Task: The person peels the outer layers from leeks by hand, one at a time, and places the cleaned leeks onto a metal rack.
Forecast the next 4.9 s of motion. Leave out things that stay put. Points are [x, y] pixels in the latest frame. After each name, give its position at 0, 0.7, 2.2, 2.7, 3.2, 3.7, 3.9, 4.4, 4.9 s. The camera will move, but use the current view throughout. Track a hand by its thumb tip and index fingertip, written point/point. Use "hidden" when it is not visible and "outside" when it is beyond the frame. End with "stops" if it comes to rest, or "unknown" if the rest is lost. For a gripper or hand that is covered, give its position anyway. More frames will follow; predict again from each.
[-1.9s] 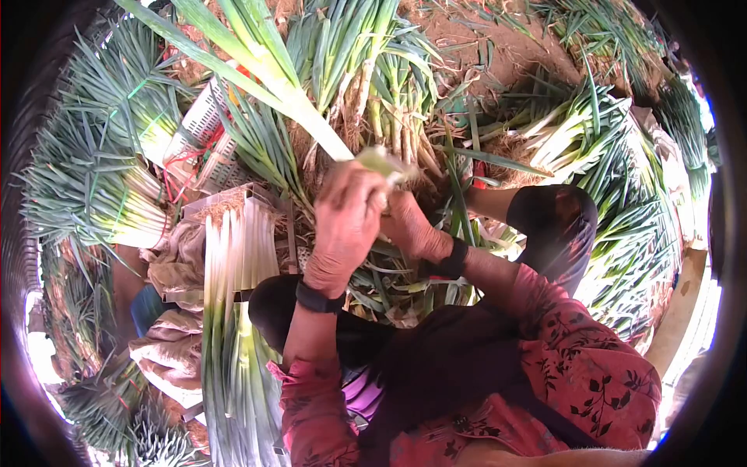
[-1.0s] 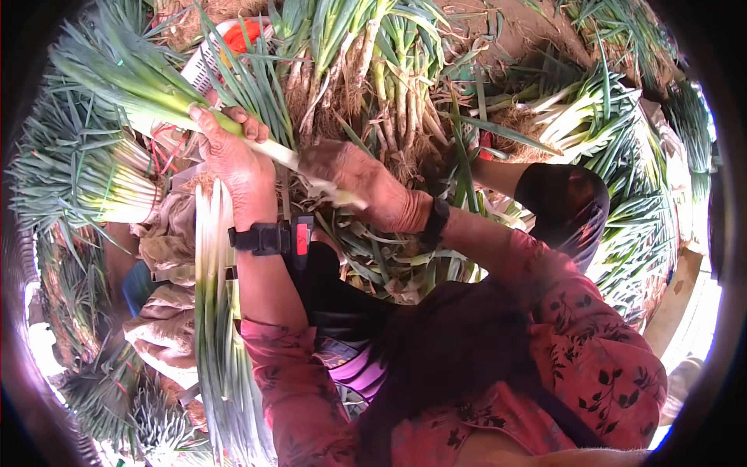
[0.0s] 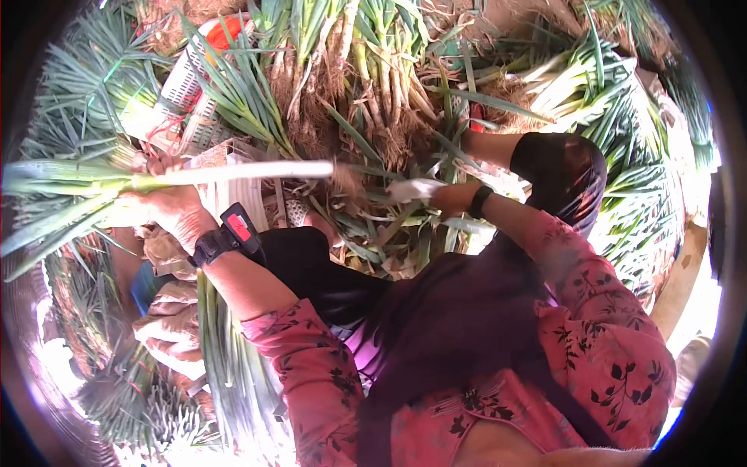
leek with long white stalk: [163, 180] [172, 215] [209, 288] [207, 266] stops
leek with curved stalk: hidden hidden hidden hidden [349, 10] [373, 73] [385, 70] [339, 90] [338, 84]
left hand: [113, 194]/[137, 152] [110, 243]/[136, 199] [218, 310]/[209, 298] [190, 197]/[181, 182] [296, 110]/[295, 92] [306, 105]/[312, 101] [346, 100]/[348, 105] [334, 97]/[328, 84] [320, 115]/[311, 109]
right hand: [441, 218]/[434, 209] [347, 214]/[351, 202] [421, 188]/[424, 186] [393, 157]/[393, 158] [341, 48]/[346, 55] [360, 132]/[354, 138] [376, 144]/[380, 156] [393, 201]/[392, 187] [400, 172]/[395, 168]

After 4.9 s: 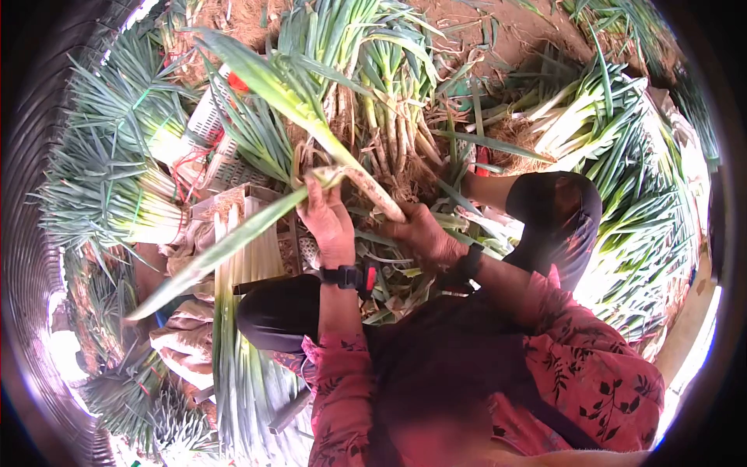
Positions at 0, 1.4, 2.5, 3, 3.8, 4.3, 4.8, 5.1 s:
leek with curved stalk: [333, 146] [336, 157] [336, 171] [346, 167] [259, 191] [273, 225] [181, 244] [185, 241]
left hand: [315, 177]/[308, 170] [338, 158]/[327, 155] [347, 175]/[343, 173] [457, 251]/[457, 242] [249, 182]/[286, 155] [268, 217]/[302, 231] [154, 247]/[184, 230] [171, 244]/[188, 226]
right hand: [387, 228]/[384, 222] [395, 248]/[395, 218] [415, 246]/[410, 212] [417, 250]/[410, 228] [343, 196]/[323, 218] [367, 239]/[370, 240] [416, 257]/[410, 240] [286, 244]/[280, 216]

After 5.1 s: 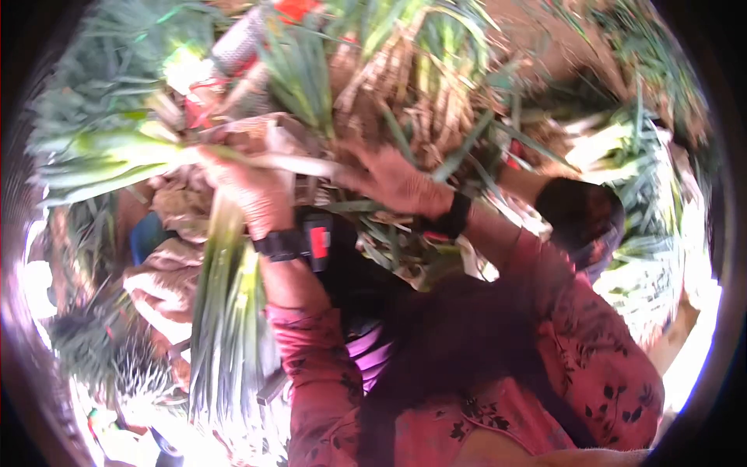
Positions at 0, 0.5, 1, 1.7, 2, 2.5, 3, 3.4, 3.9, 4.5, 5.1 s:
leek with curved stalk: [204, 155] [199, 176] [128, 274] [207, 254] [222, 249] [215, 241] [210, 232] [210, 232] [210, 232] [210, 232] hidden
leek with withered outer leaves: hidden hidden hidden hidden hidden hidden hidden [372, 52] [362, 58] [430, 123] [426, 123]
left hand: [192, 150]/[219, 134] [179, 172]/[195, 172] [98, 334]/[97, 316] [169, 272]/[173, 268] [213, 259]/[198, 245] [209, 265]/[199, 245] [281, 120]/[291, 112] [326, 102]/[341, 109] [308, 111]/[324, 114] [430, 112]/[422, 102] [423, 121]/[409, 108]
right hand: [344, 178]/[342, 146] [388, 175]/[387, 159] [197, 190]/[188, 177] [217, 160]/[210, 162] [227, 164]/[224, 163] [239, 191]/[228, 183] [391, 129]/[392, 128] [343, 104]/[352, 109] [336, 109]/[333, 121] [418, 195]/[424, 194] [441, 201]/[440, 206]

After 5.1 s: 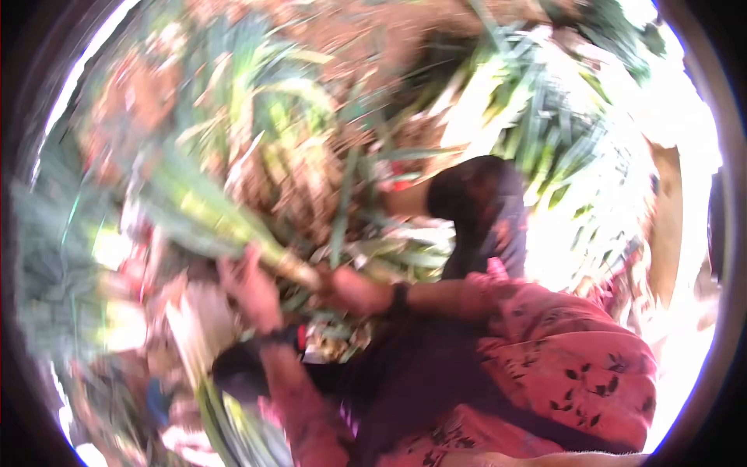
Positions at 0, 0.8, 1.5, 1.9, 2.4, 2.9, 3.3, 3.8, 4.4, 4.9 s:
leek with withered outer leaves: [263, 243] [288, 214] [269, 224] [286, 217] [268, 230] [275, 237] [278, 243] [281, 229] [253, 234] [276, 225]
left hand: [254, 248]/[242, 241] [253, 234]/[249, 231] [277, 239]/[265, 237] [376, 270]/[372, 272] [291, 238]/[270, 237] [286, 242]/[267, 245] [293, 248]/[281, 250] [393, 312]/[395, 299] [243, 236]/[256, 218] [258, 235]/[274, 223]
right hand: [314, 294]/[321, 293] [327, 266]/[327, 258] [326, 290]/[322, 284] [337, 268]/[331, 256] [323, 293]/[321, 288] [329, 300]/[329, 285] [334, 301]/[333, 289] [332, 285]/[329, 282] [328, 295]/[326, 303] [325, 292]/[328, 306]

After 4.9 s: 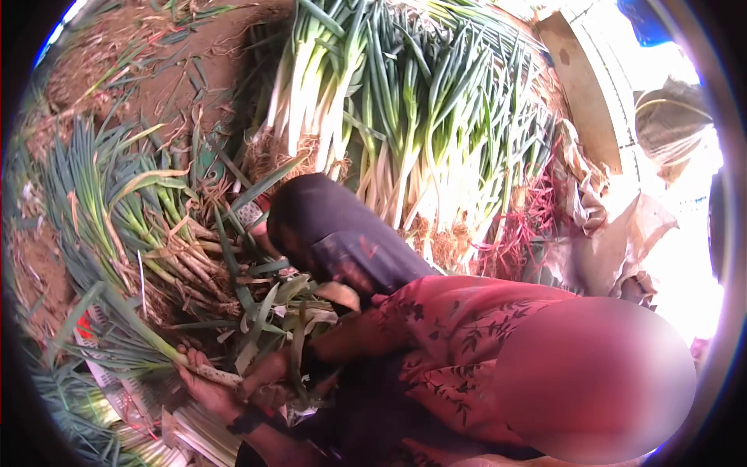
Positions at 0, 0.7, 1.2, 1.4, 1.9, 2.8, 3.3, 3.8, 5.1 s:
leek with withered outer leaves: [177, 357] [165, 373] [173, 365] [165, 361] [171, 357] [166, 388] [158, 437] outside outside
left hand: [176, 365]/[180, 346] [179, 385]/[173, 375] [178, 373]/[177, 377] [228, 387]/[224, 388] [155, 376]/[156, 360] [121, 391]/[133, 365] [141, 458]/[130, 415] outside/[148, 465] outside
right hand: [243, 396]/[255, 403] [257, 409]/[265, 406] [247, 392]/[257, 395] [244, 385]/[255, 384] [258, 389]/[257, 385] [280, 398]/[278, 403] [190, 380]/[196, 391] [308, 342]/[300, 338] [314, 342]/[299, 342]

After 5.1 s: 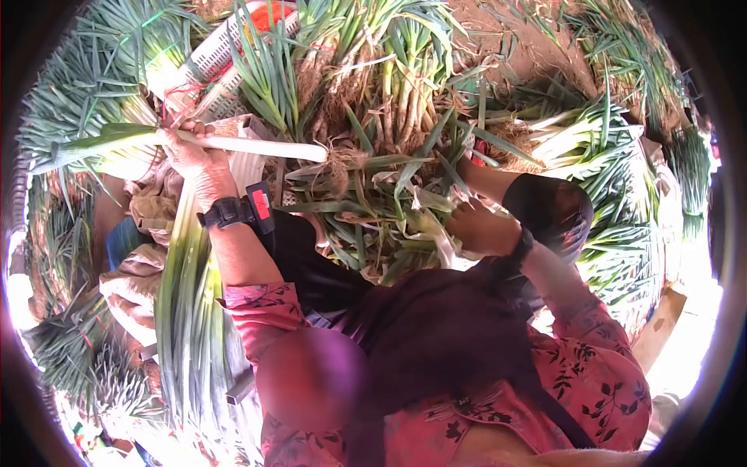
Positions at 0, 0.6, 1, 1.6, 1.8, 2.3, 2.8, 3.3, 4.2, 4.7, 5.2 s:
leek with withered outer leaves: [175, 138] [186, 136] [197, 136] [134, 262] [178, 260] [182, 254] [190, 238] [183, 239] stops
leek with broad fanned leaves: [280, 107] [280, 107] [280, 107] [280, 107] [280, 107] [280, 107] [280, 107] [280, 107] [285, 112] [311, 125] [299, 132]
left hand: [161, 129]/[171, 116] [151, 136]/[173, 114] [158, 140]/[175, 112] [108, 353]/[116, 325] [152, 321]/[177, 311] [183, 264]/[176, 252] [182, 246]/[178, 232] [187, 236]/[186, 218] [190, 234]/[192, 219] [233, 147]/[237, 138] [265, 100]/[274, 89]
right hand: [464, 237]/[455, 225] [371, 230]/[368, 217] [312, 168]/[307, 144] [178, 155]/[167, 154] [187, 171]/[178, 163] [316, 192]/[313, 188] [351, 244]/[344, 238] [313, 174]/[316, 177] [305, 151]/[309, 150] [347, 183]/[355, 183] [325, 150]/[317, 144]

